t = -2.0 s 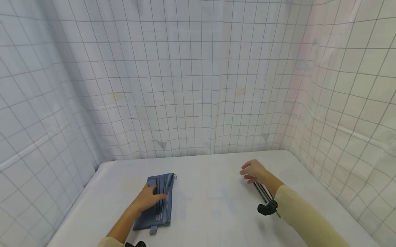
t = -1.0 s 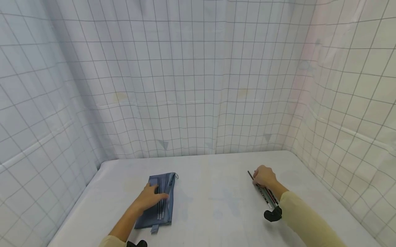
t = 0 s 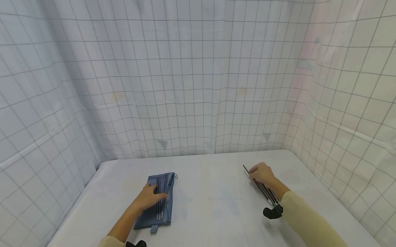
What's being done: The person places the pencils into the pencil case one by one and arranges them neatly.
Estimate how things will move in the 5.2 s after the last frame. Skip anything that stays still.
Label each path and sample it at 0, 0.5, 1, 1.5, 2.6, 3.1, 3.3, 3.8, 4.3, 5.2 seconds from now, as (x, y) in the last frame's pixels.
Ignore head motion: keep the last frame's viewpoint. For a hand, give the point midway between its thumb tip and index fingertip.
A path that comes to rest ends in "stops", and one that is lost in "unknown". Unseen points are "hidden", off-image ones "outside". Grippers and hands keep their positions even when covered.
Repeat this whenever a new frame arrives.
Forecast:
black pencil: (255, 183) (252, 180) (245, 182) (234, 183) (195, 191) (188, 192) (185, 193) (176, 196) (169, 198) hidden
right hand: (243, 174) (240, 170) (235, 170) (225, 171) (188, 178) (181, 180) (177, 181) (169, 184) (164, 185) (161, 184)

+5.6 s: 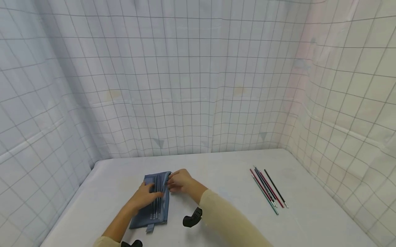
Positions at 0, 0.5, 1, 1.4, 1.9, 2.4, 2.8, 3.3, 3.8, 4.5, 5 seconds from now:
right hand: (162, 180) (172, 175) (182, 173) (190, 172) (201, 170) (211, 169) (219, 168) (231, 167) (243, 171) (249, 178) (250, 180)

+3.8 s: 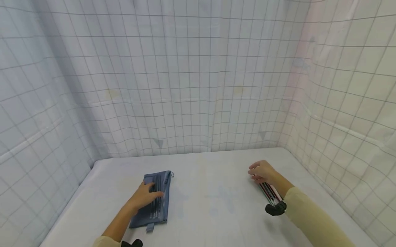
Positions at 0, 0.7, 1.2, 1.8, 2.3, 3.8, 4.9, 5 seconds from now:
teal pencil: (264, 193) (264, 193) (265, 193) (264, 192) (262, 188) (227, 191) (214, 189) (212, 190)
right hand: (242, 170) (249, 177) (249, 179) (248, 175) (247, 172) (217, 174) (204, 173) (202, 174)

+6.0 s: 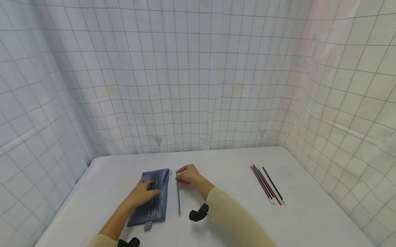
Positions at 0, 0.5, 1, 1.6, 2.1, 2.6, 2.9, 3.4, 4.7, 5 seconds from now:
teal pencil: (178, 194) (171, 195) (166, 196) (163, 196) hidden hidden hidden hidden hidden hidden
right hand: (170, 176) (163, 178) (159, 178) (159, 177) (158, 176) (162, 174) (167, 172) (176, 168) (212, 165) (218, 165)

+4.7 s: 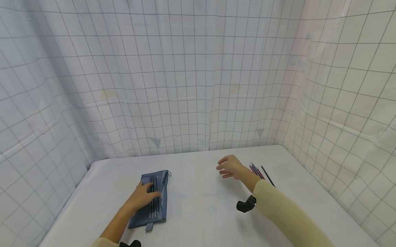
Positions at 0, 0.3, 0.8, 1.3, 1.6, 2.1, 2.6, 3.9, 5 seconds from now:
red pencil: (261, 184) (261, 184) (261, 184) (261, 184) (261, 184) (261, 184) (259, 184) (251, 179) (233, 179)
right hand: (211, 166) (217, 166) (225, 167) (238, 166) (245, 168) (249, 173) (249, 175) (240, 168) (223, 169)

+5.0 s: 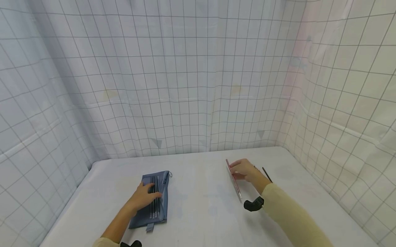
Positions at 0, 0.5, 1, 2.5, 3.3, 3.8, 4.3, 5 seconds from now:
red pencil: (234, 180) (226, 180) (215, 182) (172, 197) (162, 196) hidden hidden hidden
right hand: (224, 170) (216, 169) (207, 171) (162, 186) (158, 183) (156, 184) (159, 180) (175, 171)

